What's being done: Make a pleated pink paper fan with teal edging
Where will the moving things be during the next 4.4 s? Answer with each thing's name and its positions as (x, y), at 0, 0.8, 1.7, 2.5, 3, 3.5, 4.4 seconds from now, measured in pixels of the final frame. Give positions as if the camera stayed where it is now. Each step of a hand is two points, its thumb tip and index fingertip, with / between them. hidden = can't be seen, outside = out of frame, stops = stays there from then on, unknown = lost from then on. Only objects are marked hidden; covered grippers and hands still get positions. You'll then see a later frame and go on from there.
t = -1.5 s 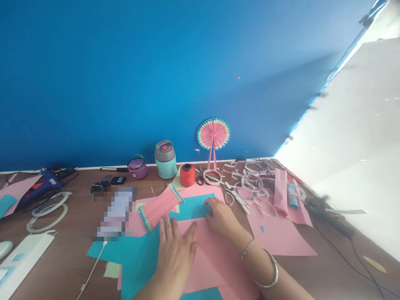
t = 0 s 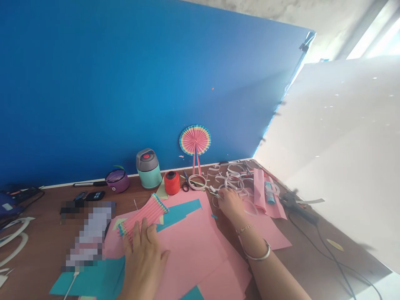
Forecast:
small teal paper sheet: (180, 212) (180, 212) (180, 212) (174, 219) (176, 220) (193, 183) (186, 215)
large pink paper sheet: (176, 258) (186, 257) (177, 266) stops
left hand: (154, 249)/(153, 227) (186, 261)/(192, 251) (183, 255)/(192, 244) (195, 261)/(199, 239) (200, 267)/(204, 247) (191, 256)/(194, 235) (164, 221)/(164, 206)
right hand: (223, 199)/(219, 197) (209, 205)/(207, 205) (213, 203)/(209, 206) (196, 211)/(194, 209) (198, 208)/(195, 210) (219, 187)/(220, 189) (201, 218)/(201, 217)

